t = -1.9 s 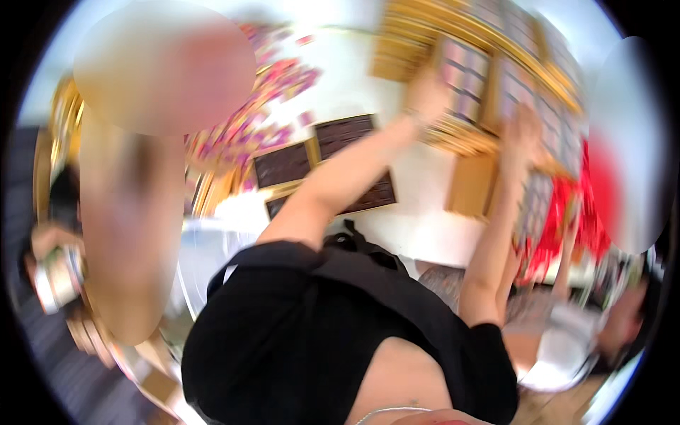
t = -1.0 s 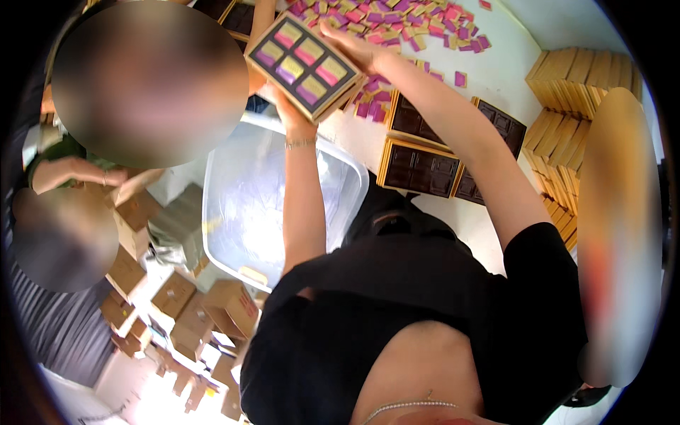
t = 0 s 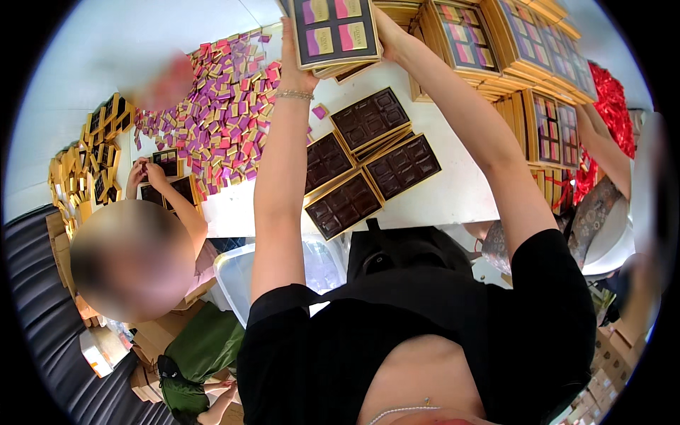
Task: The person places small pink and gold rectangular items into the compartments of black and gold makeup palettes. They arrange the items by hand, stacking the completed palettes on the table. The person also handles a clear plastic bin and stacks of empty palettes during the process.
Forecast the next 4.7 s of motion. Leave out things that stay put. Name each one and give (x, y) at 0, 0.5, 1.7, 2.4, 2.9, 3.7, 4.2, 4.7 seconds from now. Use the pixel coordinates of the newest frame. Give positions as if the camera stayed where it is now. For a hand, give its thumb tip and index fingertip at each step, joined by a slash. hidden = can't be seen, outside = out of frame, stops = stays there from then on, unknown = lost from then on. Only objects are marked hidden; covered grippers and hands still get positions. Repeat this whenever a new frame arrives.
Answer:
stack of filled gold boxes: (335, 27) (339, 50) (396, 56) (404, 47) stops
stack of black and gold trays: (324, 161) (324, 161) (324, 161) (324, 161) (325, 171) stops
stack of black and gold trays: (370, 118) (370, 118) (370, 118) (370, 118) (388, 136) (375, 139) stops
stack of black and gold trays: (403, 167) (403, 167) (403, 167) (403, 167) (406, 180) stops
purple and gold packet: hidden hidden hidden hidden hidden (287, 127) (299, 174) (298, 176)
purple and gold packet: hidden hidden hidden (321, 111) (321, 111) (326, 115) (330, 156) (316, 165)
left hand: (279, 26)/(310, 20) (307, 48)/(327, 51) (358, 53)/(380, 58) (313, 148)/(288, 125) (306, 187)/(285, 175) (296, 132)/(290, 123) (303, 170)/(301, 157) (307, 180)/(301, 169)
right hand: (346, 2)/(325, 25) (360, 32)/(343, 52) (429, 74)/(409, 77) (440, 166)/(454, 145) (422, 143)/(424, 132) (330, 117)/(323, 109) (342, 149)/(339, 151) (338, 166)/(324, 163)

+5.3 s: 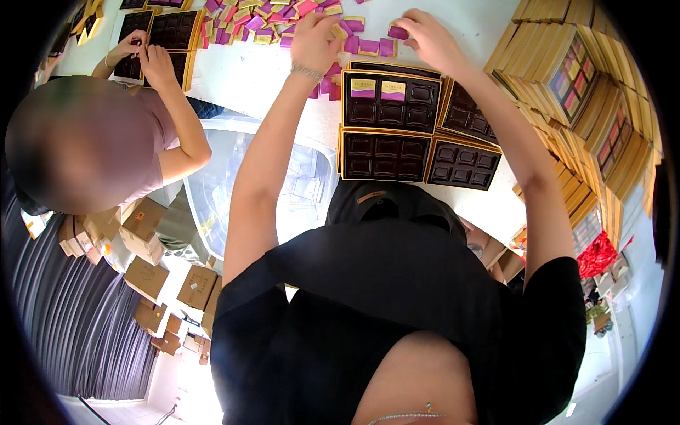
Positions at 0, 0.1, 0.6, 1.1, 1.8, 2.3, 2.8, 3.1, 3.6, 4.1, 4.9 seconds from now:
purple and gold packet: (398, 32) (400, 32) (430, 53) (424, 88) (419, 92) stops
purple and gold packet: hidden (344, 28) (344, 39) (367, 111) (359, 130) (361, 150) stops
purple and gold packet: hidden hidden hidden hidden hidden hidden (303, 40) (348, 96) (384, 151) stops
purple and gold packet: hidden hidden hidden hidden hidden (387, 48) (355, 25) (417, 83) (408, 144) (408, 146) (410, 151)
left hand: (345, 39)/(341, 24) (350, 37)/(346, 17) (349, 50)/(362, 28) (355, 110)/(371, 102) (353, 133)/(351, 125) (355, 148)/(359, 142) (322, 48)/(304, 33) (345, 90)/(346, 77) (378, 150)/(373, 133) (383, 167)/(371, 127) (298, 54)/(290, 44)
right hand: (407, 38)/(397, 25) (403, 35)/(393, 23) (433, 53)/(422, 39) (422, 84)/(428, 75) (405, 125)/(414, 89) (385, 48)/(376, 33) (363, 32)/(352, 17) (419, 82)/(414, 73) (415, 149)/(428, 136) (401, 173)/(406, 140) (395, 38)/(374, 30)

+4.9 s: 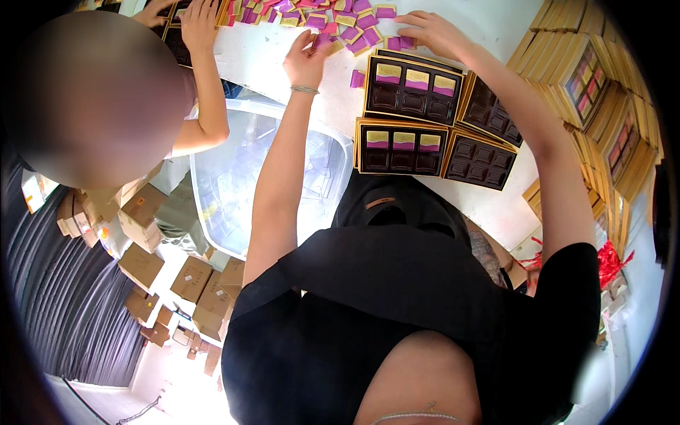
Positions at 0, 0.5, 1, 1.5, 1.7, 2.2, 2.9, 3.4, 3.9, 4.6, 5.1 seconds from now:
purple and gold packet: (322, 42) (383, 59) (486, 91) hidden hidden hidden (485, 95) stops
purple and gold packet: (407, 42) (441, 38) (506, 103) hidden hidden hidden (505, 105) stops
purple and gold packet: hidden hidden hidden hidden hidden (386, 11) (517, 102) (513, 104) (514, 108) hidden hidden
purple and gold packet: hidden hidden hidden hidden hidden (344, 26) (446, 54) (459, 145) (455, 141) (466, 152) (466, 152)
purple and gold packet: hidden hidden hidden hidden hidden hidden hidden hidden hidden (348, 25) (377, 34)
purple and gold packet: hidden hidden hidden hidden hidden hidden hidden hidden hidden (394, 42) (427, 32)
left hand: (323, 41)/(316, 32) (365, 38)/(382, 45) (478, 80)/(479, 78) (465, 123)/(480, 92) (471, 129)/(485, 93) (354, 44)/(343, 30) (440, 55)/(441, 41) (452, 142)/(459, 133) (443, 180)/(460, 147) (360, 43)/(356, 28) (372, 37)/(370, 22)
right hand: (419, 36)/(399, 27) (452, 38)/(447, 42) (510, 98)/(507, 90) (478, 120)/(496, 95) (484, 120)/(499, 94) (381, 5)/outside (515, 94)/(512, 81) (517, 102)/(520, 98) (490, 122)/(512, 99) (397, 44)/(388, 37) (430, 29)/(421, 25)

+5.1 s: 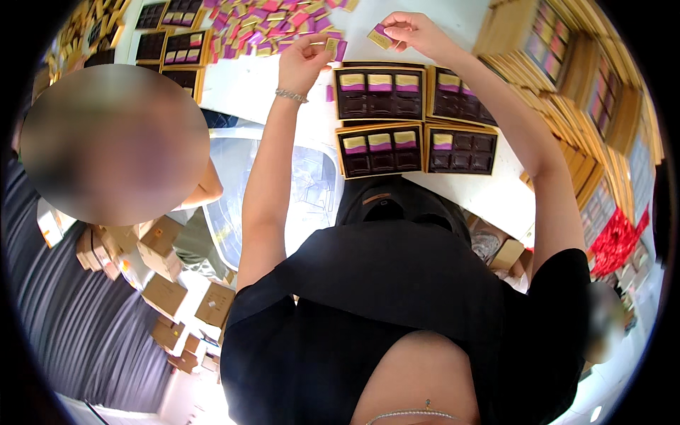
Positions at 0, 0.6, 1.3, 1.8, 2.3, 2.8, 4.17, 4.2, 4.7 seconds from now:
purple and gold packet: (334, 49) (465, 142) stops
purple and gold packet: (380, 36) (482, 140) stops
pink and gold packet: hidden hidden hidden hidden (351, 3) (354, 103) stops
pink and gold packet: hidden hidden hidden hidden outside (378, 102) stops
pink and gold packet: hidden hidden hidden hidden hidden hidden (369, 74) (378, 84) (405, 103)
pink and gold packet: hidden hidden hidden hidden hidden hidden (424, 76) (431, 86) (446, 102)
left hand: (334, 52)/(331, 39) (457, 135)/(462, 125) (450, 156)/(454, 116) outside (339, 6)/outside (350, 102)/(344, 95) (365, 77)/(363, 58) (373, 83)/(370, 63) (399, 102)/(389, 99)
right hand: (384, 32)/(378, 30) (485, 140)/(487, 140) (471, 142)/(481, 121) outside (389, 6)/outside (386, 121)/(379, 104) (425, 64)/(427, 68) (431, 72)/(432, 76) (452, 100)/(457, 95)

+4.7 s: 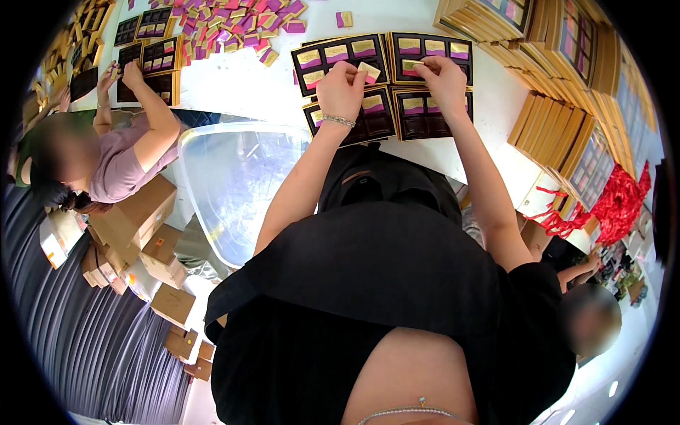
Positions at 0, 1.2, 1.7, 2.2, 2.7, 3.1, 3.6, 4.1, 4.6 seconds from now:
pink and gold packet: hidden (270, 51) (301, 91) (330, 136) (332, 137) (326, 138) stops
pink and gold packet: hidden outside (378, 1) (438, 67) (436, 69) hidden hidden hidden (434, 69)
pink and gold packet: hidden hidden hidden hidden hidden hidden hidden outside (406, 22)
left hand: (363, 74)/(353, 73) (272, 45)/(266, 41) (301, 89)/(299, 84) (327, 133)/(329, 130) (333, 152)/(334, 128) (309, 123)/(299, 97) (273, 32)/(262, 21) (290, 23)/(269, 30) (302, 27)/(282, 24)
right hand: (418, 65)/(424, 60) outside outside (443, 59)/(445, 59) (420, 91)/(433, 61) (413, 55)/(413, 34) (289, 21)/(281, 12) outside (414, 20)/(400, 9)

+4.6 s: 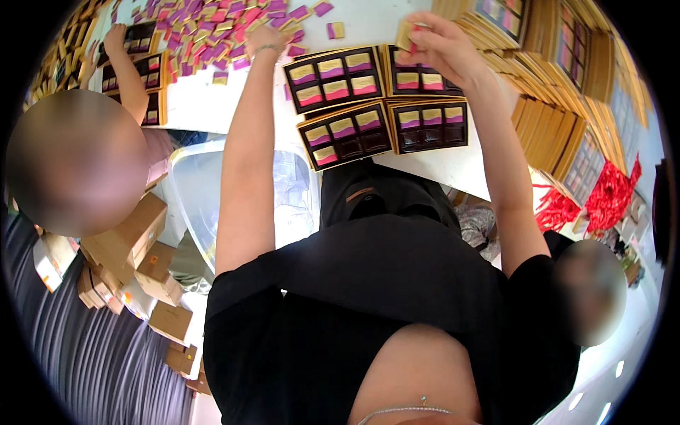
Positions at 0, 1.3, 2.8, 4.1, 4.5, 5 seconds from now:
pink and gold packet: (407, 36) (452, 82) stops
pink and gold packet: (258, 30) (351, 145) stops
left hand: (293, 36)/(272, 33) (344, 162)/(345, 139) (259, 48)/(253, 42) (375, 160)/(371, 126) (286, 106)/(285, 79) (283, 36)/(279, 13)
right hand: (415, 34)/(400, 22) (444, 110)/(451, 77) (295, 8)/(293, 3) (405, 164)/(408, 132) (382, 37)/(360, 14) (305, 28)/(281, 11)

